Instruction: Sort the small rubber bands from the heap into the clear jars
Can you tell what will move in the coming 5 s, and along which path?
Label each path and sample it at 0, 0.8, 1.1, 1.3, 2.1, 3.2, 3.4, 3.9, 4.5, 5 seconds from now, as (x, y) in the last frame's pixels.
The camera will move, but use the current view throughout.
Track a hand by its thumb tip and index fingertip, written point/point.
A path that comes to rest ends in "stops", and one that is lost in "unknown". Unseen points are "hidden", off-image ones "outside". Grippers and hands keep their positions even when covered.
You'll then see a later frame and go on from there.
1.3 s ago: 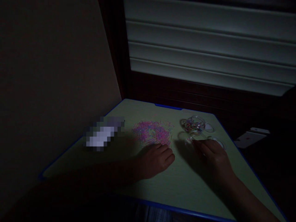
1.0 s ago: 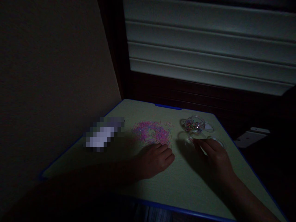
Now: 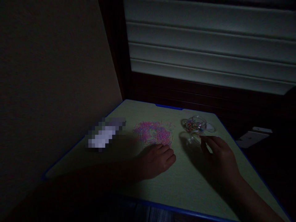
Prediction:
left hand: (170, 160)/(171, 160) (170, 160)/(171, 160) (170, 160)/(171, 160) (170, 160)/(171, 160) (168, 156)/(170, 155) (164, 156)/(167, 154) (164, 156)/(166, 156) (165, 157)/(167, 156) (170, 157)/(169, 159) (171, 159)/(170, 160)
right hand: (202, 144)/(199, 138) (202, 144)/(199, 137) (202, 145)/(198, 138) (200, 148)/(196, 142) (192, 159)/(185, 154) (191, 158)/(185, 153) (191, 158)/(185, 154) (191, 158)/(185, 154) (190, 159)/(184, 155) (182, 163)/(177, 157)

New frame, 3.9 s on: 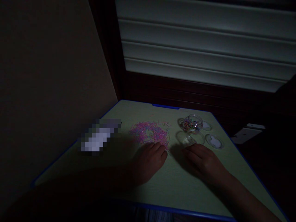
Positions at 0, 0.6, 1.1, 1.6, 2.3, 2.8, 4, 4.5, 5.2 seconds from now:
small greenish rubber band: hidden hidden (172, 155) (173, 156) (177, 154) (192, 139) hidden hidden hidden
left hand: (162, 158)/(164, 157) (167, 158)/(166, 159) (168, 160)/(167, 161) (168, 159)/(167, 161) (168, 160)/(167, 161) (167, 159)/(166, 161) (167, 159)/(165, 161) (167, 158)/(165, 161) (160, 152)/(159, 154)
right hand: (188, 158)/(182, 154) (186, 159)/(181, 156) (179, 163)/(174, 158) (179, 162)/(178, 162) (184, 160)/(181, 159) (199, 148)/(194, 140) (201, 142)/(197, 136) (193, 155)/(185, 148) (188, 157)/(181, 152)

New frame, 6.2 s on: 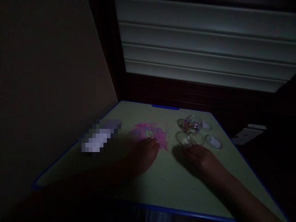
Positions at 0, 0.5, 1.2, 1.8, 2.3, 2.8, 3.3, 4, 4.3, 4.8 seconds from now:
small light-coloured rubber band: hidden hidden hidden (173, 154) (173, 157) (173, 159) (175, 155) (197, 134) (197, 134) hidden
left hand: (157, 150)/(157, 151) (156, 150)/(157, 151) (157, 150)/(157, 151) (167, 157)/(169, 157) (168, 159)/(168, 159) (169, 160)/(168, 160) stops
right hand: (187, 158)/(179, 152) (186, 157)/(180, 152) (187, 158)/(180, 152) (187, 158)/(181, 153) (180, 163)/(175, 155) (181, 164)/(176, 160) (185, 162)/(178, 158) (206, 145)/(199, 136) stops

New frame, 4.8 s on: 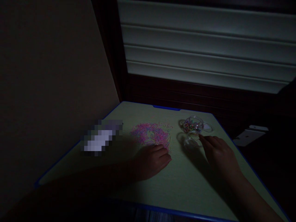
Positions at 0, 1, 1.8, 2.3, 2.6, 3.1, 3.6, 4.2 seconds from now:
left hand: (168, 160)/(167, 162) (168, 160)/(166, 162) (165, 148)/(164, 149) (163, 146)/(162, 147) (160, 144)/(159, 146) (160, 147)/(159, 149) (160, 149)/(158, 150) (152, 149)/(152, 152)
right hand: (206, 146)/(199, 136) (204, 146)/(198, 136) (194, 156)/(186, 148) (196, 154)/(187, 147) (198, 152)/(190, 145) (191, 159)/(184, 153) stops

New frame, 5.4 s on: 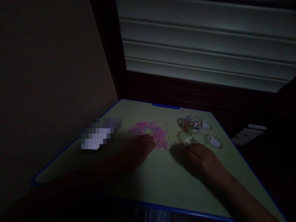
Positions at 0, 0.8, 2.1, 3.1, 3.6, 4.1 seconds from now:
small pale pink rubber band: hidden (171, 151) (173, 150) (198, 134) (197, 134) hidden
left hand: (149, 147)/(151, 150) (168, 154)/(168, 155) (168, 158)/(169, 159) stops
right hand: (188, 157)/(181, 152) (185, 158)/(179, 150) (183, 160)/(178, 155) (204, 144)/(199, 135) stops

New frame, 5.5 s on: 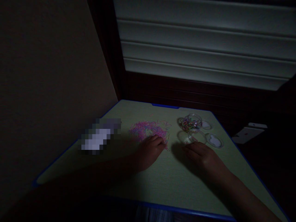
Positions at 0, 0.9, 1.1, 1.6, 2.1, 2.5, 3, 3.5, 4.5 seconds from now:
small purple-pink rubber band: hidden hidden (169, 147) (171, 149) (172, 152) (173, 156) stops
left hand: (165, 148)/(165, 149) (165, 149)/(165, 150) (165, 150)/(166, 151) (166, 153)/(168, 152) (167, 157)/(170, 155) (168, 162)/(172, 160) stops
right hand: (189, 155)/(182, 151) (187, 155)/(181, 150) (187, 156)/(181, 151) (186, 156)/(180, 151) (179, 160)/(174, 152) (178, 162)/(174, 158) (178, 163)/(175, 158) (179, 160)/(176, 159) (178, 159)/(174, 159)

